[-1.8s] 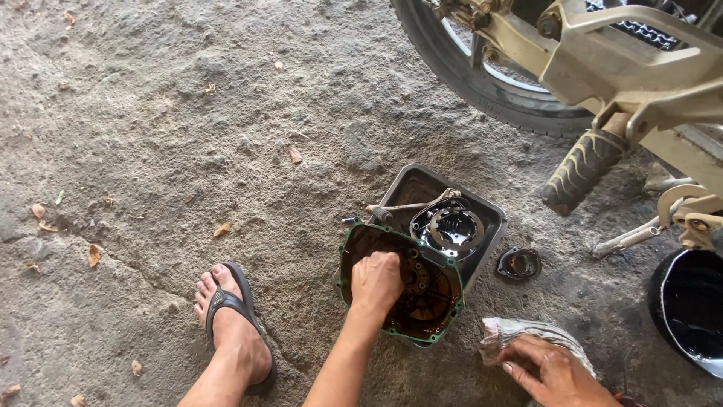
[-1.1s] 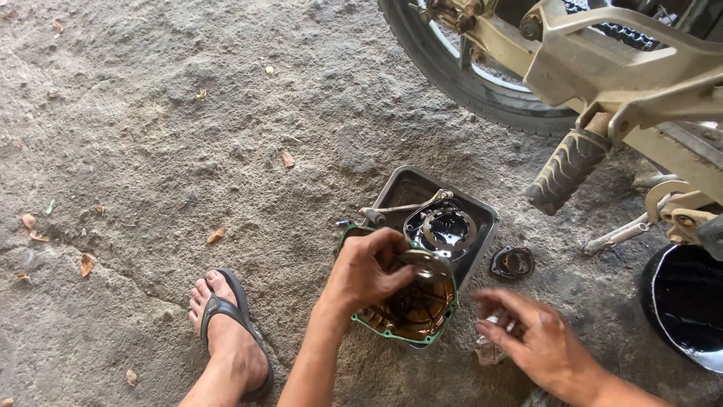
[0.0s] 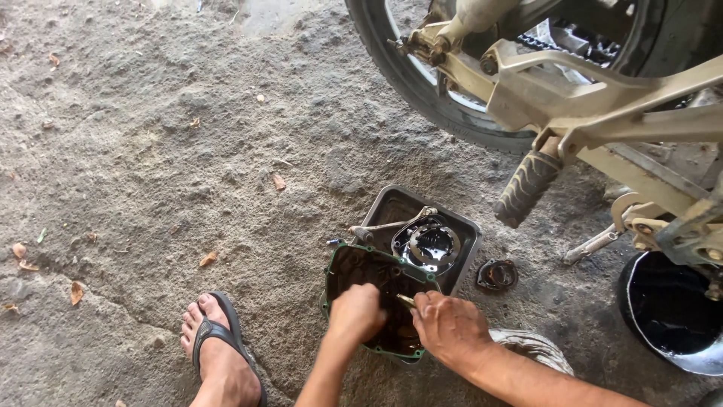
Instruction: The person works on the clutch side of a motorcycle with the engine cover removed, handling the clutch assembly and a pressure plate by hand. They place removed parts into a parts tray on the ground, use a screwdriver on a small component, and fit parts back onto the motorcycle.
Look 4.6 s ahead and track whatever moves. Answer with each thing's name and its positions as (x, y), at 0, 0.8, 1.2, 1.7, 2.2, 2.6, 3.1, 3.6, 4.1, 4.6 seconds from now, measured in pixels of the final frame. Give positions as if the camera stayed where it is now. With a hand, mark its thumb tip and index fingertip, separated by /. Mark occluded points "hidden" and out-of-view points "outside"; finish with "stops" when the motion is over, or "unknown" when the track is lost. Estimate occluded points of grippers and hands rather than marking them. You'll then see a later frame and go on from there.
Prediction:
round metal clutch plate: (407, 301) (498, 363) hidden hidden hidden hidden hidden hidden hidden hidden
small metal lock nut: hidden (702, 401) outside outside outside outside hidden hidden hidden hidden
left hand: (379, 307)/(373, 304) (672, 372)/(671, 393) outside outside outside outside outside outside outside outside
right hand: (416, 312)/(426, 306) outside/(721, 377) outside outside outside outside outside outside outside outside

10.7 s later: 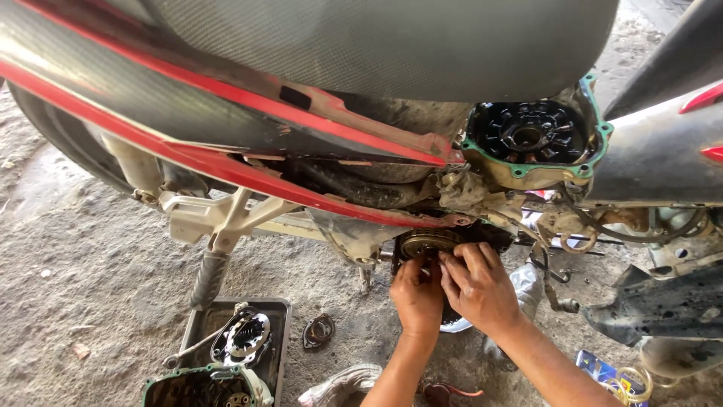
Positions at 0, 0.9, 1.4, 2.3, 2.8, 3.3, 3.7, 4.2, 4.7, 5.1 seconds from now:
left hand: (432, 263)/(427, 256) (433, 268)/(427, 256) (432, 273)/(429, 257) (425, 267)/(424, 256) (425, 270)/(427, 262) (423, 268)/(429, 266) (414, 263)/(420, 261) (424, 266)/(427, 265) (442, 256)/(433, 249) (445, 256)/(448, 256)
right hand: (445, 271)/(445, 254) (444, 274)/(445, 257) (444, 277)/(442, 257) (455, 279)/(444, 259) (445, 279)/(441, 256) (447, 282)/(443, 258) (445, 284)/(443, 259) (449, 282)/(445, 258) (470, 290)/(461, 255) (462, 277)/(460, 255)

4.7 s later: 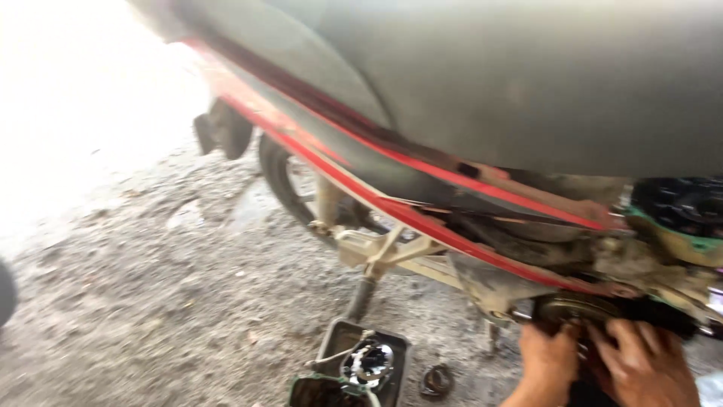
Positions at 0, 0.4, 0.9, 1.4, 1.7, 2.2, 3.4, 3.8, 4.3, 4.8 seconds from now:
small metal lock nut: hidden hidden hidden (556, 380) (555, 397) (555, 396) (567, 402) (599, 401) hidden hidden
thin metal washer: hidden hidden hidden hidden outside hidden (605, 394) (613, 404) (615, 367) (612, 353)
left hand: (569, 319)/(558, 310) (573, 321)/(577, 322) (580, 323)/(576, 319) (518, 332)/(571, 348) (513, 351)/(588, 361) (535, 363)/(587, 368) (555, 383)/(552, 347) (597, 397)/(585, 348) (600, 366)/(591, 363) (598, 351)/(588, 356)
right hand: (603, 367)/(593, 324) (590, 353)/(589, 326) (596, 358)/(589, 320) (601, 380)/(602, 353) outside/(567, 401) outside/(568, 406) (616, 397)/(604, 403) outside (632, 372)/(639, 368) (628, 356)/(643, 369)

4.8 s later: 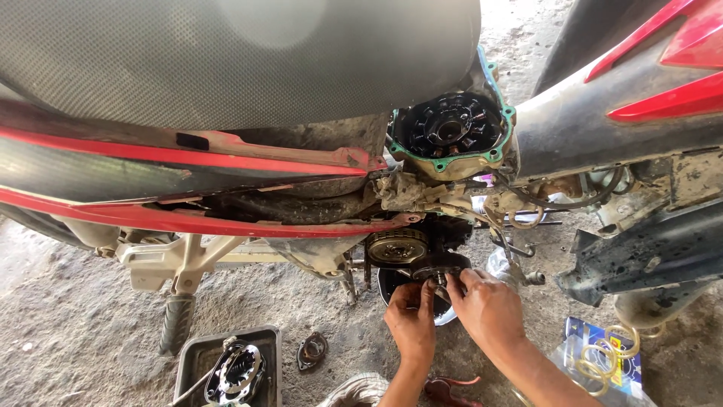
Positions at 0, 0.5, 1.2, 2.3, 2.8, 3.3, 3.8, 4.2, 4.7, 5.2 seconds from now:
left hand: (429, 282)/(424, 288) (428, 280)/(421, 288) (427, 277)/(419, 283) (425, 298)/(417, 302) (472, 348)/(460, 322) (433, 311)/(440, 310) (439, 296)/(441, 289) (433, 286)/(442, 290) stops
right hand: (450, 278)/(462, 284) (449, 279)/(461, 285) (450, 277)/(467, 287) (472, 283)/(472, 303) (499, 278)/(464, 293) (474, 288)/(462, 293) (451, 300)/(456, 289) (453, 291)/(458, 283) stops

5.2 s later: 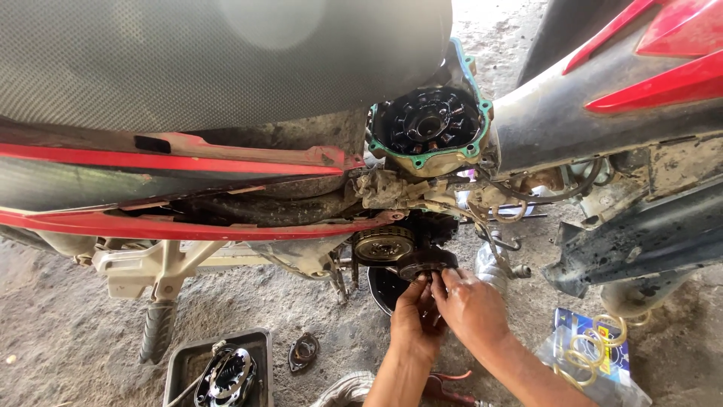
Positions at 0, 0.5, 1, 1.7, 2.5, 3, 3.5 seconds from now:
small metal lock nut: hidden hidden hidden (424, 309) (429, 286) (431, 275) (437, 278)
left hand: (419, 278)/(427, 281) (421, 278)/(426, 279) (418, 283)/(426, 284) (417, 312)/(424, 309) (425, 291)/(430, 288) (423, 279)/(427, 280) (433, 279)/(421, 276)
right hand: (437, 280)/(447, 279) (440, 282)/(447, 281) (439, 276)/(450, 280) (457, 287)/(435, 292) (436, 288)/(442, 278) (439, 283)/(442, 275) (446, 284)/(450, 274)

